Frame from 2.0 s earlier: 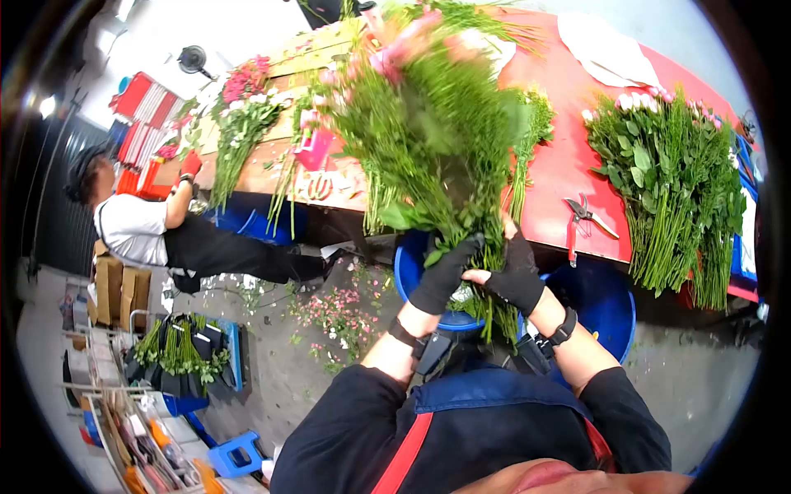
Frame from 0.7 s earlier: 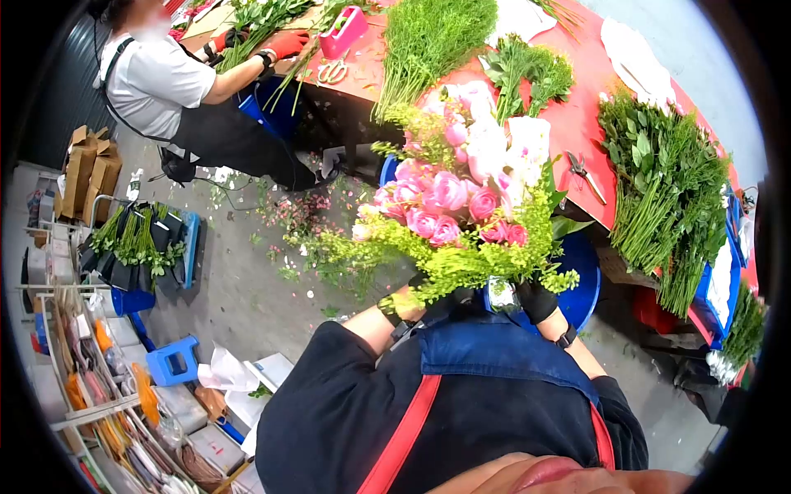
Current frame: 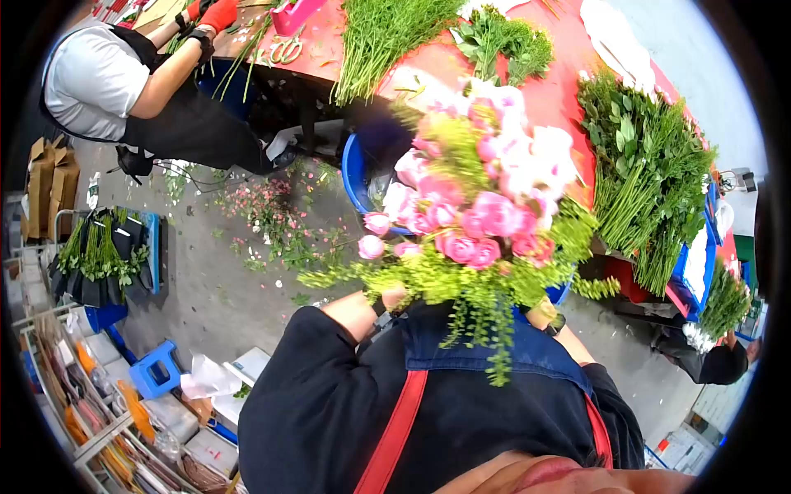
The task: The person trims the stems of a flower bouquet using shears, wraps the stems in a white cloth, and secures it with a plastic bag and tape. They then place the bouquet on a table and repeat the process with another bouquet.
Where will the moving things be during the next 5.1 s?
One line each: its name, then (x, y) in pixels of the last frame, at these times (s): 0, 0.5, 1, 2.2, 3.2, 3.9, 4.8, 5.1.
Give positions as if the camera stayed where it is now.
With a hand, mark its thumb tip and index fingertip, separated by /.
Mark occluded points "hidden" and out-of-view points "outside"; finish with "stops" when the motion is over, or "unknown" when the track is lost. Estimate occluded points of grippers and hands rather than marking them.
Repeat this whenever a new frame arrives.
large pink rose bouquet with greenery: (476, 216) (436, 162) (354, 154) (519, 201) (529, 212) (515, 210) (505, 212) (500, 208)
red-handled pruning shears: (558, 153) (558, 153) (553, 159) (547, 302) (562, 296) (551, 307) (544, 312) (556, 308)
left hand: (470, 272)/(481, 252) (461, 216)/(462, 194) (350, 153)/(362, 138) (522, 180)/(534, 181) (536, 192)/(539, 188) (516, 183)/(526, 183) (500, 186)/(513, 187) (497, 185)/(514, 190)
right hand: (497, 267)/(498, 243) (465, 261)/(471, 232) (545, 171)/(560, 158) (543, 308)/(540, 297) (556, 299)/(552, 288) (543, 309)/(541, 304) (534, 316)/(534, 300) (546, 309)/(559, 284)

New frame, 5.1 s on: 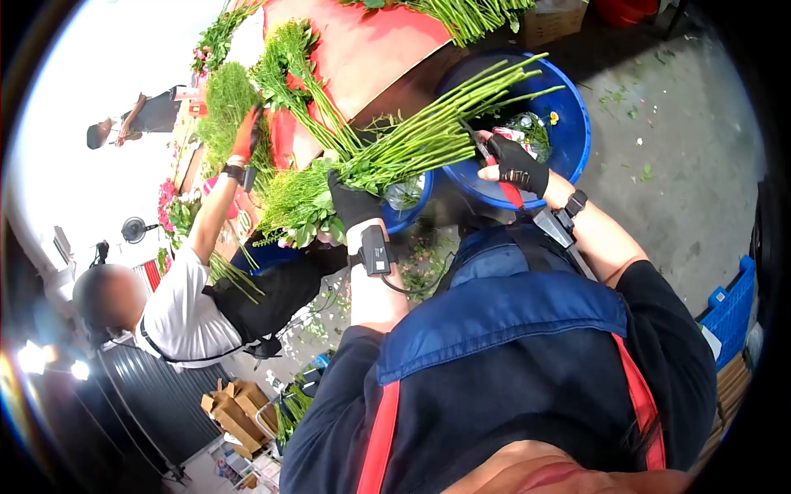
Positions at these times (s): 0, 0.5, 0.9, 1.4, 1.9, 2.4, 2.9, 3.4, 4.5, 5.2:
large pink rose bouquet with greenery: (361, 169) (362, 166) (359, 168) (362, 174) (352, 178) (338, 181) (271, 181) (249, 48) outside hidden
red-handled pruning shears: (489, 161) (498, 158) (496, 153) (499, 156) (495, 157) (483, 152) (395, 53) (402, 50) stops
pale pink rose bouquet with greenery: (303, 89) (303, 89) (303, 89) (303, 89) (303, 89) (303, 89) (303, 89) (303, 89) (301, 91) (289, 99)
left hand: (334, 169)/(349, 150) (334, 164)/(350, 145) (336, 165)/(351, 146) (341, 165)/(358, 149) (334, 170)/(350, 154) (325, 175)/(338, 160) (282, 187)/(284, 176) (278, 83)/(277, 70) (315, 91)/(283, 112) (273, 110)/(273, 107)
right hand: (480, 174)/(476, 136) (497, 175)/(493, 137) (495, 168)/(494, 154) (493, 165)/(500, 155) (488, 169)/(485, 150) (476, 160)/(482, 156) (368, 68)/(366, 53) (348, 100)/(345, 73) outside (313, 104)/(312, 102)

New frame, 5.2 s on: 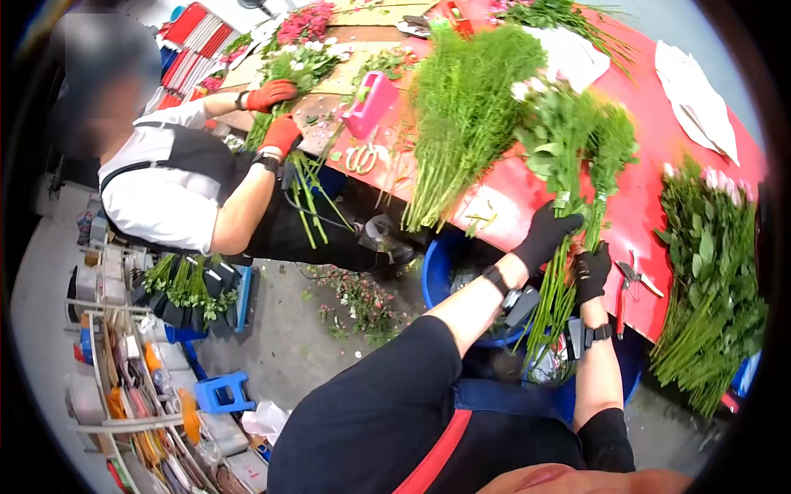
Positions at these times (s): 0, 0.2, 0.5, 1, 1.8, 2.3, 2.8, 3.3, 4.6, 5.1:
red-handled pruning shears: (630, 279) (630, 279) (630, 279) (630, 279) (627, 294) (560, 455) (565, 436) (554, 424) (564, 427) (566, 434)
pale pink rose bouquet with greenery: (572, 198) (576, 218) (574, 287) (508, 307) (461, 292) (514, 326) (546, 367) (487, 356) (536, 387) (540, 423)
left hand: (579, 219)/(577, 206) (579, 276)/(580, 257) (557, 382)/(569, 351) (523, 369)/(539, 350) (477, 355)/(482, 333) (516, 316)/(527, 302) (546, 365)/(557, 344) (502, 351)/(509, 345) (518, 384)/(517, 355) (508, 421)/(513, 407)
right hand: (580, 244)/(581, 239) (580, 296)/(588, 282) (539, 387)/(565, 361) (550, 390)/(563, 361) (615, 318)/(630, 303) (559, 474)/(560, 455) (571, 455)/(568, 442) (553, 437)/(545, 435) (556, 452)/(588, 416) (560, 462)/(588, 425)

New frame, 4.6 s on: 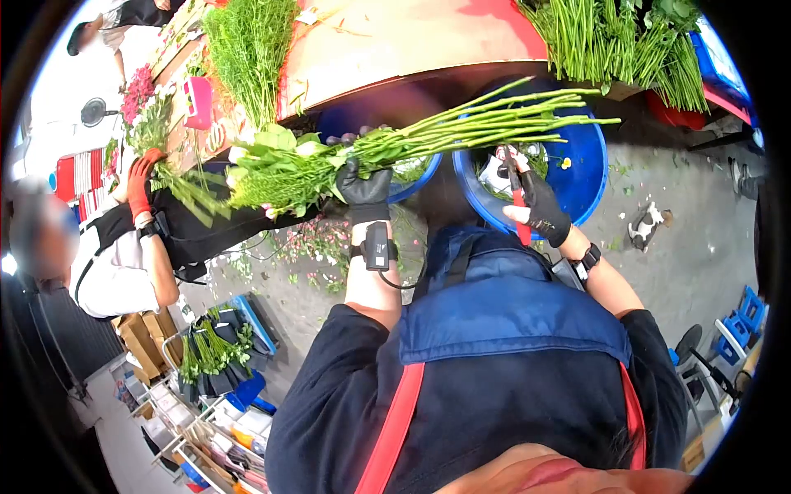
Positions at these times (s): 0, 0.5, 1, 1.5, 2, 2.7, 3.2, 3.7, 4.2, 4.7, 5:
red-handled pruning shears: (517, 194) (536, 199) (546, 194) (536, 203) (535, 197) (546, 185) (555, 168) (569, 165) (580, 168) (620, 246) (615, 280)
pale pink rose bouquet with greenery: (371, 151) (340, 160) (348, 164) (357, 168) (345, 156) (366, 140) (373, 135) (380, 132) (379, 123) outside outside
left hand: (354, 163)/(329, 142) (311, 183)/(294, 164) (325, 168)/(334, 160) (322, 170)/(342, 166) (341, 171)/(318, 147) (360, 155)/(333, 129) (362, 137)/(355, 113) (372, 131)/(367, 107) (371, 118)/(368, 103) (546, 22)/outside outside
right hand: (506, 214)/(510, 155) (524, 223)/(518, 163) (530, 205)/(506, 181) (527, 219)/(500, 192) (516, 211)/(496, 197) (515, 201)/(502, 184) (513, 182)/(507, 159) (520, 174)/(514, 161) (532, 183)/(525, 171) (577, 226)/(579, 230) (579, 264)/(578, 270)

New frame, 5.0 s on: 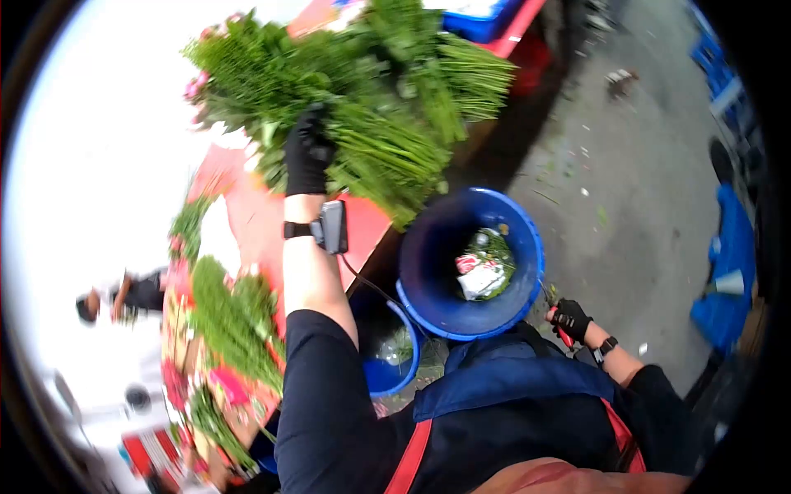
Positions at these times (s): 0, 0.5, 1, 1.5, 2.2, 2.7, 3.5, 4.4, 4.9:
red-handled pruning shears: (557, 321) (562, 336) (505, 330) (437, 346) (507, 347) (518, 361) (448, 396) (433, 389) (421, 398)
pale pink rose bouquet with greenery: (309, 111) (350, 90) (336, 142) hidden hidden hidden hidden hidden hidden
small pink and white rose bouquet: (260, 315) (260, 315) (256, 347) (251, 348) (219, 348) (139, 337) (298, 387) (332, 413) (344, 416)
left hand: (327, 129)/(319, 109) (345, 122)/(310, 124) (277, 338)/(267, 343) (261, 337)/(266, 338) (205, 345)/(207, 319) (111, 321)/(103, 288) (295, 358)/(294, 343) (366, 361)/(363, 356) (369, 371)/(373, 363)
right hand: (544, 319)/(551, 320) (546, 334)/(553, 335) (524, 319)/(534, 318) (470, 342)/(476, 338) (500, 346)/(510, 338) (504, 358)/(509, 340) (458, 371)/(452, 351) (448, 356)/(446, 346) (431, 360)/(430, 352)

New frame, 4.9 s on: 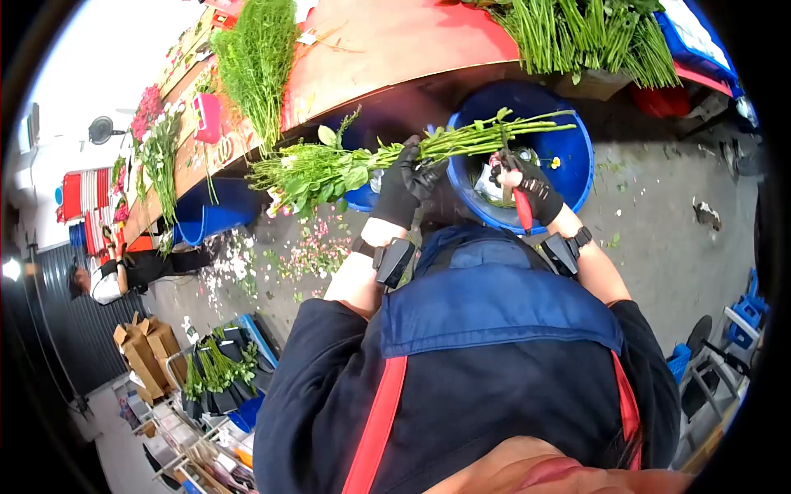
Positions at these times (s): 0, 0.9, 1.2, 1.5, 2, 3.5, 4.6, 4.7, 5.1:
red-handled pruning shears: (514, 185) (483, 181) (462, 163) (431, 149) (406, 139) (396, 46) stops
small pink and white rose bouquet: (383, 158) (328, 194) (304, 192) (301, 180) (303, 182) (347, 121) (337, 204) (321, 207) (303, 213)
left hand: (419, 145)/(428, 141) (374, 164)/(380, 156) (332, 155)/(337, 145) (323, 157)/(321, 148) (317, 163)/(324, 156) (411, 211)/(409, 192) (395, 217)/(405, 215) (371, 212)/(383, 210) (353, 210)/(361, 211)
right hand: (507, 173)/(500, 170) (473, 180)/(466, 174) (453, 169)/(446, 158) (415, 153)/(410, 141) (389, 144)/(392, 137) (493, 175)/(493, 159) (447, 239)/(447, 233) (477, 231)/(479, 227) (379, 228)/(385, 220)

